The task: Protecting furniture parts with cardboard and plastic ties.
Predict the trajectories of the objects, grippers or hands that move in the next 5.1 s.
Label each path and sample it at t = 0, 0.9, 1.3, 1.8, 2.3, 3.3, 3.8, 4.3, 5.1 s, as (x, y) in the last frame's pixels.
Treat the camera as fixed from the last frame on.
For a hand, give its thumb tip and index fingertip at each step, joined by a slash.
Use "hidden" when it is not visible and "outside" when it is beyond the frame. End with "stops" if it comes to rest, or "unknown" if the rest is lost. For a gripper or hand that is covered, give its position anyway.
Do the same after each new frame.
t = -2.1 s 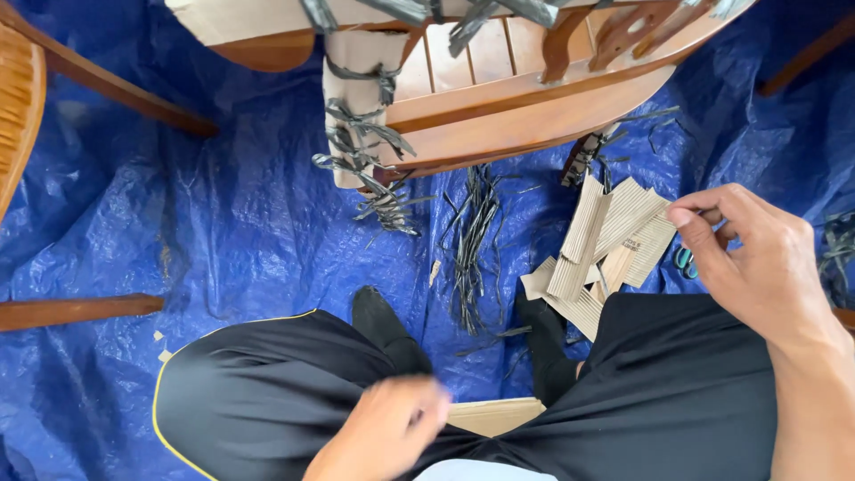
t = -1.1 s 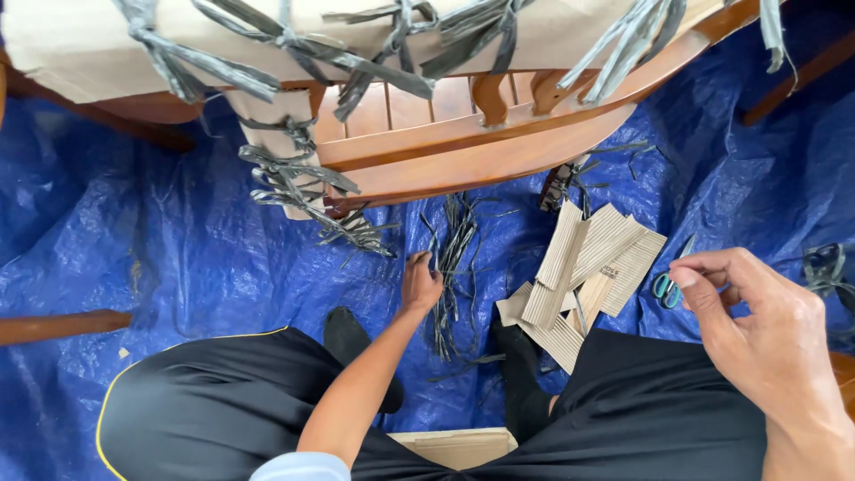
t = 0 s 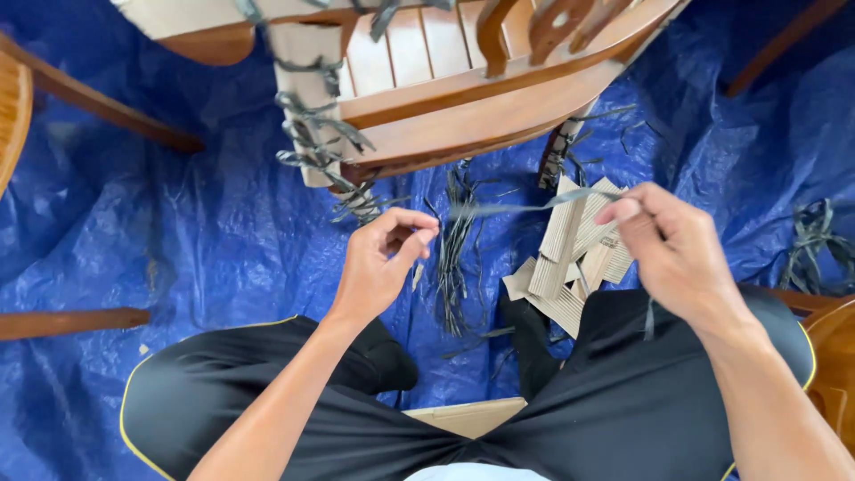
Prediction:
long folded cardboard strip: (596, 231) (596, 231) (596, 231) (596, 231) (611, 232) (586, 195) (494, 179) (469, 144) (467, 122)
short rectangular corrugated cardboard piece: (520, 282) (520, 282) (566, 276) (516, 225) (489, 244) stops
grey plastic tie strip: (561, 200) (785, 188) (809, 198) (824, 197) outside (784, 229) (616, 240) (495, 182) (497, 171)
left hand: (432, 238)/(438, 231) (562, 331)/(564, 311) (560, 275)/(553, 251) (503, 250)/(497, 235) (596, 293)/(592, 271) (563, 228)/(571, 217) (416, 209)/(407, 204) (387, 197)/(375, 193) (400, 143)/(409, 130)
right hand: (621, 212)/(606, 225) (788, 195)/(796, 189) (807, 202)/(798, 202) (821, 203)/(808, 203) (854, 203)/(846, 202) (741, 209)/(728, 206) (550, 190)/(517, 195) (511, 127)/(486, 145) (505, 108)/(490, 114)

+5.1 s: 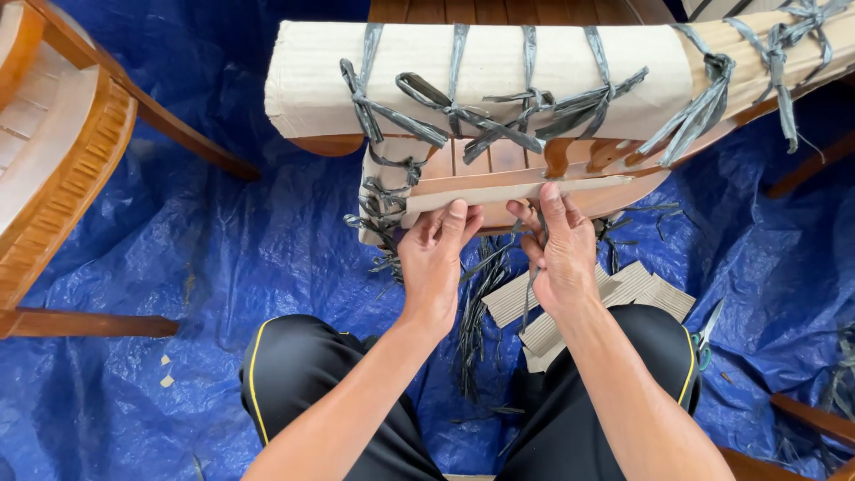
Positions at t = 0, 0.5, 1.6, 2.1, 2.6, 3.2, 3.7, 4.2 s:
long folded cardboard strip: (514, 191) (513, 195) (518, 183) (519, 184) (521, 194) (550, 191) (537, 190) (542, 209)
grey plastic tie strip: (538, 240) (538, 237) (516, 245) (510, 234) (520, 225) (521, 177) (511, 205) (526, 190)
left hand: (458, 206)/(466, 195) (458, 193)/(466, 187) (477, 179)/(462, 162) (475, 180)/(462, 167) (494, 223)/(486, 236) (534, 166)/(517, 164) (504, 210)/(523, 190) (511, 227)/(526, 211)
right hand: (554, 188)/(539, 190) (549, 184)/(530, 179) (527, 200)/(502, 199) (513, 203)/(501, 203) (532, 186)/(519, 210) (526, 187)/(512, 219) (534, 197)/(518, 218) (555, 168)/(535, 180)

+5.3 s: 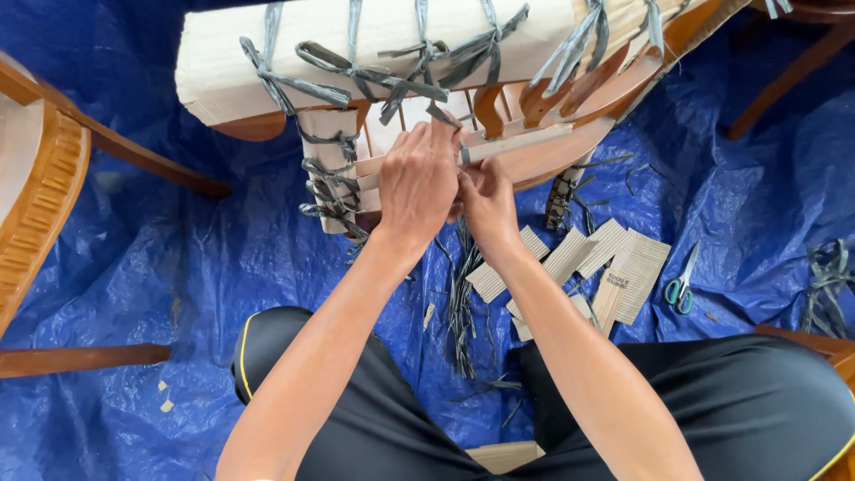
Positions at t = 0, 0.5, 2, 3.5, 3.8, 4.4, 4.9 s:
long folded cardboard strip: (473, 151) (469, 150) (410, 139) stops
grey plastic tie strip: (464, 152) (460, 152) (439, 136) (449, 142) (454, 144) (450, 138) (446, 137)
left hand: (460, 135)/(450, 130) (456, 129)/(442, 127) (448, 192)/(454, 176) (437, 161)/(433, 132) (449, 168)/(442, 135) (452, 159)/(443, 152) (442, 185)/(435, 184)
right hand: (458, 161)/(456, 160) (451, 154)/(448, 151) (470, 166)/(443, 142) (453, 156)/(453, 152) (465, 171)/(462, 161) (470, 162)/(458, 150) (471, 129)/(470, 124)

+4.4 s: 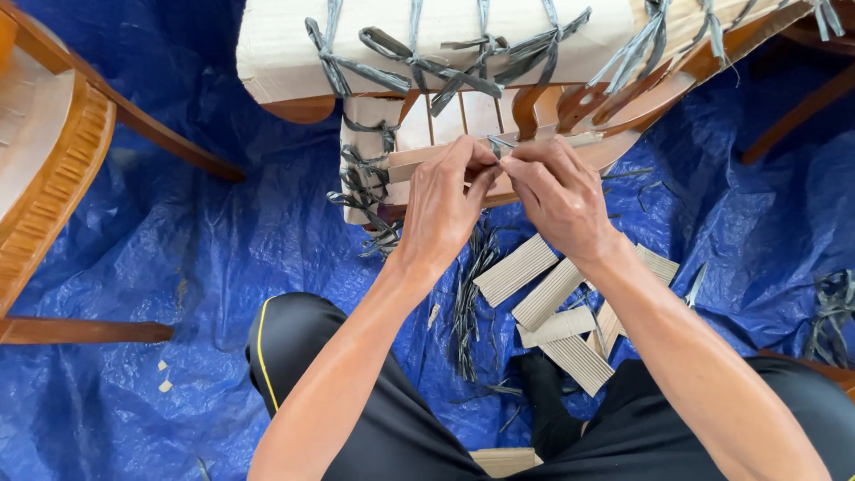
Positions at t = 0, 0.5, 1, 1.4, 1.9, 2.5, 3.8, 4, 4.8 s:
grey plastic tie strip: (498, 148) (492, 148) (486, 153) (491, 157) (508, 165) (509, 164) (499, 156) (498, 150) (494, 164)
grey plastic tie strip: hidden hidden hidden hidden hidden hidden hidden (607, 318) (599, 354)
left hand: (499, 170)/(490, 162) (481, 194)/(474, 192) (488, 214)/(477, 213) (493, 180)/(478, 182) (493, 172)/(501, 154) (501, 170)/(499, 162) (493, 155)/(494, 146) (497, 156)/(500, 143) (515, 165)/(524, 146)
right hand: (514, 174)/(507, 162) (520, 141)/(521, 137) (497, 198)/(507, 184) (494, 187)/(497, 179) (511, 182)/(515, 178) (515, 169)/(520, 174) (524, 178)/(522, 184) (540, 222)/(536, 227) (600, 329)/(601, 331)

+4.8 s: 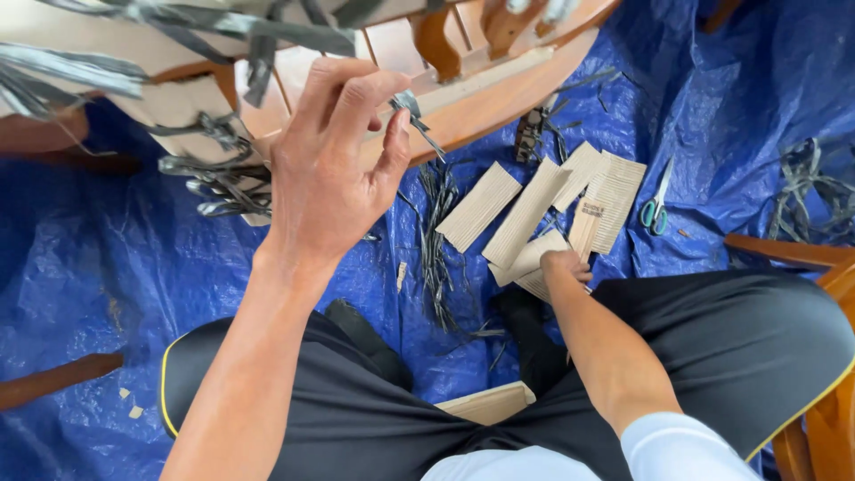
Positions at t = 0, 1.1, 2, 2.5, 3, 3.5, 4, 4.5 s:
grey plastic tie strip: (577, 271) (354, 130) (349, 112) (320, 166) (290, 148) (295, 140) (325, 121) (324, 141)
left hand: (398, 115)/(395, 89) (341, 100)/(323, 70) (343, 110)/(337, 105) (316, 190)/(309, 175) (316, 199)/(308, 188) (318, 175)/(295, 117) (313, 147)/(304, 114) (296, 146)/(298, 133)
right hand: (574, 248)/(575, 249) (384, 127)/(379, 113) (359, 153)/(345, 163) (349, 169)/(345, 185) (284, 69)/(296, 104) (347, 83)/(327, 100) (342, 129)/(338, 127) (353, 155)/(353, 153)

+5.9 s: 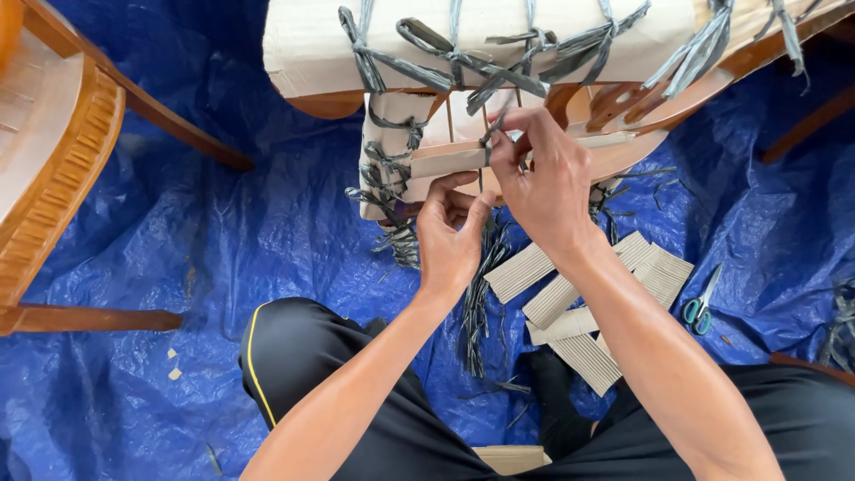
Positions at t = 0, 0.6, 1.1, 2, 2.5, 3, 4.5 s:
left hand: (489, 194)/(476, 180) (478, 187)/(479, 186) (463, 183)/(466, 172) (463, 204)/(462, 203) (479, 178)/(481, 170) (482, 184)/(482, 138) (465, 213)/(459, 210)
right hand: (502, 133)/(504, 125) (504, 138)/(477, 115) (512, 128)/(494, 115) (492, 135)/(484, 137) (489, 194)/(485, 177) (507, 182)/(487, 173) (497, 178)/(501, 173)

